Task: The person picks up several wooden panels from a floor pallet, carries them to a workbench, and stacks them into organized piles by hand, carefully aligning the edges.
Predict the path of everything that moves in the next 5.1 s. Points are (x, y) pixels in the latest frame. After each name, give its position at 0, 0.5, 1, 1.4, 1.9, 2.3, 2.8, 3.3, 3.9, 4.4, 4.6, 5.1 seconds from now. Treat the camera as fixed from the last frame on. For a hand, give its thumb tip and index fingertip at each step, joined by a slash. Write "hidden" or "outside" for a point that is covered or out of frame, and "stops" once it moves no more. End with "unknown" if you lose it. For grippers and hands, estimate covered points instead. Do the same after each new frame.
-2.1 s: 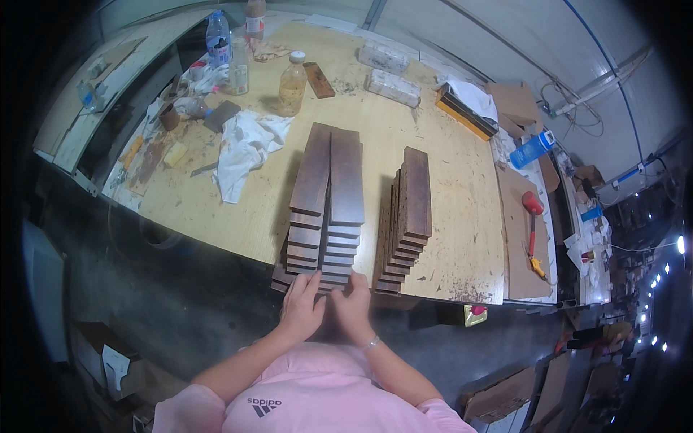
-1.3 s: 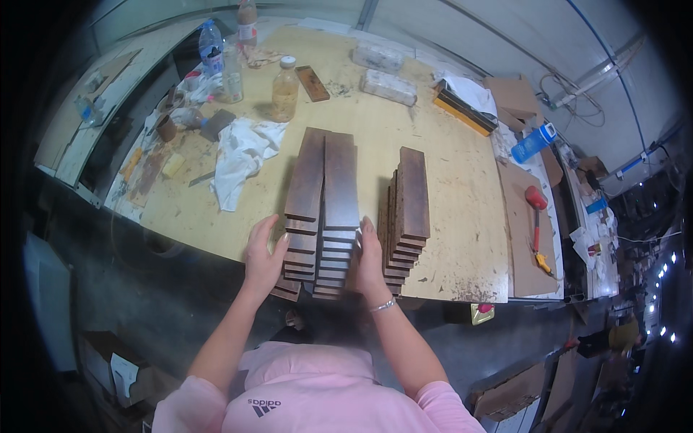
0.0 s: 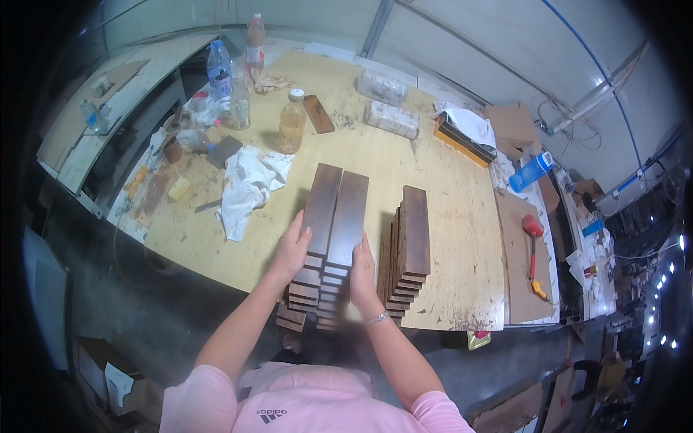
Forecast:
left hand: (307, 229)/(301, 211) (254, 287)/(253, 276) (283, 315)/(288, 309) (290, 315)/(282, 298) (295, 309)/(286, 295) (281, 318)/(279, 311) (312, 337)/(307, 335) (295, 367)/(294, 363) outside outside outside outside
right hand: (357, 243)/(357, 227) (347, 309)/(353, 288) (249, 404)/(240, 389) (250, 404)/(249, 391) (300, 394)/(306, 384) (355, 353)/(357, 343) (349, 320)/(355, 307) (336, 371)/(337, 372) (289, 341)/(290, 340) (180, 369)/(183, 368) (152, 402)/(153, 397) outside

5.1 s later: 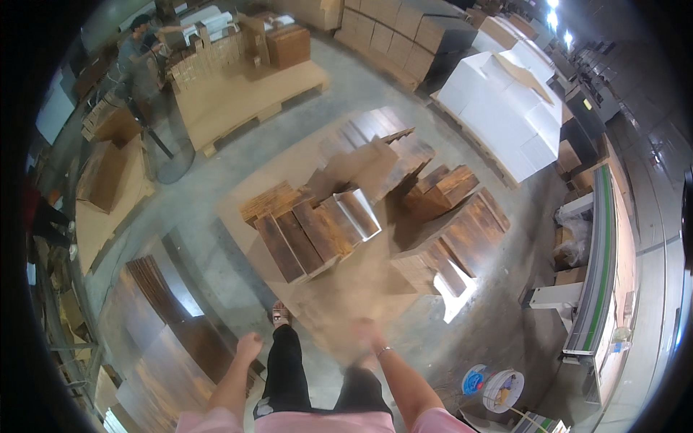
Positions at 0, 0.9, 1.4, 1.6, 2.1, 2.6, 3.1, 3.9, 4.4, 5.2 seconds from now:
stack of brown wooden panels: (279, 249) (289, 272) (287, 275) (287, 274) (285, 271) (284, 275) (283, 281) (275, 270) (269, 271) (347, 332)
left hand: (262, 340)/(259, 337) (269, 251)/(272, 248) (268, 250)/(273, 248) (271, 249)/(273, 247) (267, 245)/(272, 245) (264, 249)/(272, 248) (264, 255)/(276, 253) (269, 279)/(279, 277) (265, 285)/(277, 284) (329, 321)/(313, 316)
right hand: (355, 323)/(350, 322) (320, 293)/(307, 291) (313, 299)/(301, 296) (313, 301)/(301, 298) (313, 302)/(301, 299) (313, 305)/(301, 302) (315, 309)/(304, 306) (291, 302)/(301, 301) (259, 301)/(285, 280) (352, 361)/(339, 352)

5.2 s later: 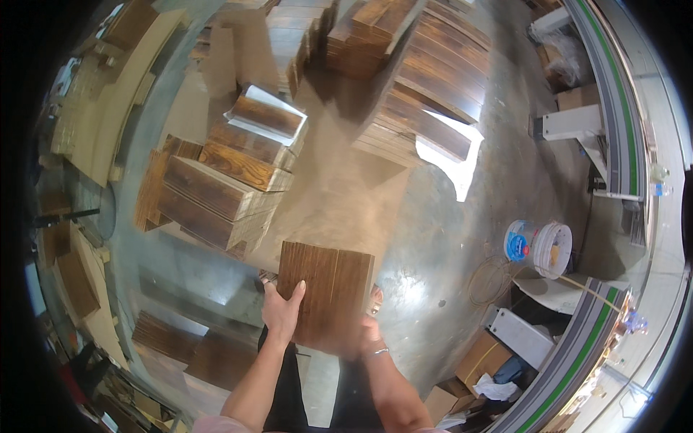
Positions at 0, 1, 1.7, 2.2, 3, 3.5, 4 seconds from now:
stack of brown wooden panels: (324, 298) (484, 396) outside outside outside outside outside
left hand: (300, 285)/(281, 286) (456, 368)/(443, 359) outside outside outside outside outside
right hand: (359, 318)/(341, 307) outside/(477, 421) outside outside outside outside outside

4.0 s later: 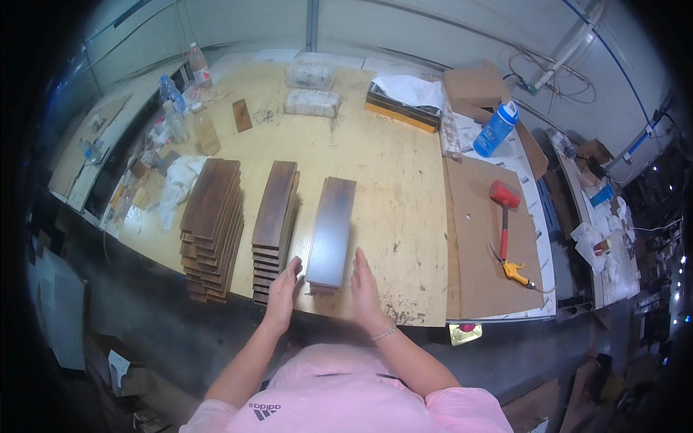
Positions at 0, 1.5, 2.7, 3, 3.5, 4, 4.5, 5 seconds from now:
stack of brown wooden panels: (330, 234) (331, 232) (331, 233) (327, 232) (328, 235) (366, 245) (357, 239) (348, 244)
left hand: (289, 268)/(298, 259) (303, 278)/(307, 262) (297, 279)/(304, 267) (310, 301)/(303, 285) (327, 305)/(330, 294) (323, 290)/(324, 272) (327, 247)/(317, 230) (334, 269)/(342, 257)
right hand: (361, 260)/(353, 250) (342, 273)/(347, 254) (355, 258)/(353, 246) (353, 238)/(354, 217) (343, 218)/(332, 213) (394, 255)/(388, 244) (381, 310)/(381, 286) (359, 304)/(351, 289)

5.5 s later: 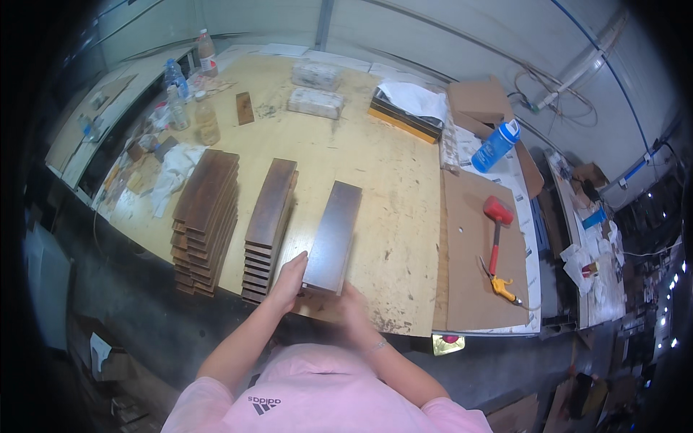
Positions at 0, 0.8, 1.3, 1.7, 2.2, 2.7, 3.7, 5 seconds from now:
stack of brown wooden panels: (332, 239) (333, 237) (330, 234) (326, 235) (329, 230) (319, 232) (326, 229) (332, 218)
left hand: (307, 260)/(313, 253) (298, 260)/(304, 246) (310, 238)/(328, 242) (299, 262)/(303, 248) (302, 266)/(306, 248) (312, 217)/(329, 223) (304, 277)/(299, 252) (312, 274)/(307, 252)
right hand: (338, 296)/(335, 281) (359, 255)/(355, 244) (352, 230)/(326, 228) (349, 256)/(351, 239) (342, 265)/(347, 249) (352, 213)/(334, 211) (322, 282)/(340, 253) (327, 275)/(340, 256)

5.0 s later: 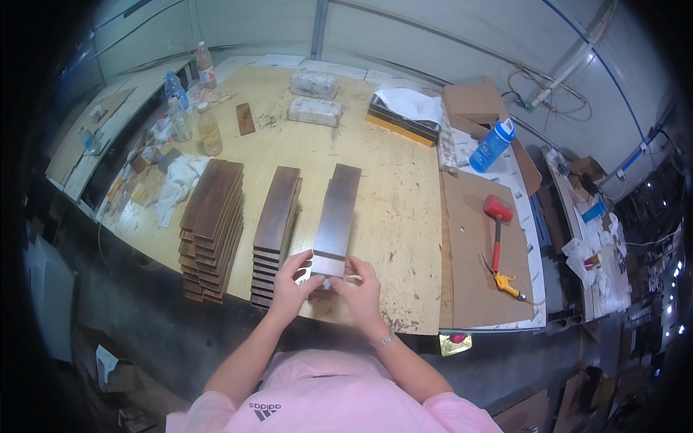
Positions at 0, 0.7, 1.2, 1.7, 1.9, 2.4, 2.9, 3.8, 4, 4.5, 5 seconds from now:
left hand: (319, 277)/(312, 256) (320, 274)/(314, 261) (317, 282)/(311, 265) (317, 285)/(314, 268) (315, 287)/(313, 267) (314, 284)/(314, 272) (315, 288)/(317, 279) stops
right hand: (333, 278)/(345, 259) (331, 278)/(340, 264) (335, 285)/(345, 269) (331, 284)/(338, 273) (334, 287)/(338, 277) (332, 284)/(336, 280) (331, 290)/(333, 285) (328, 293)/(331, 290) (331, 292)/(334, 288) (330, 293)/(334, 288) (330, 291)/(335, 281)

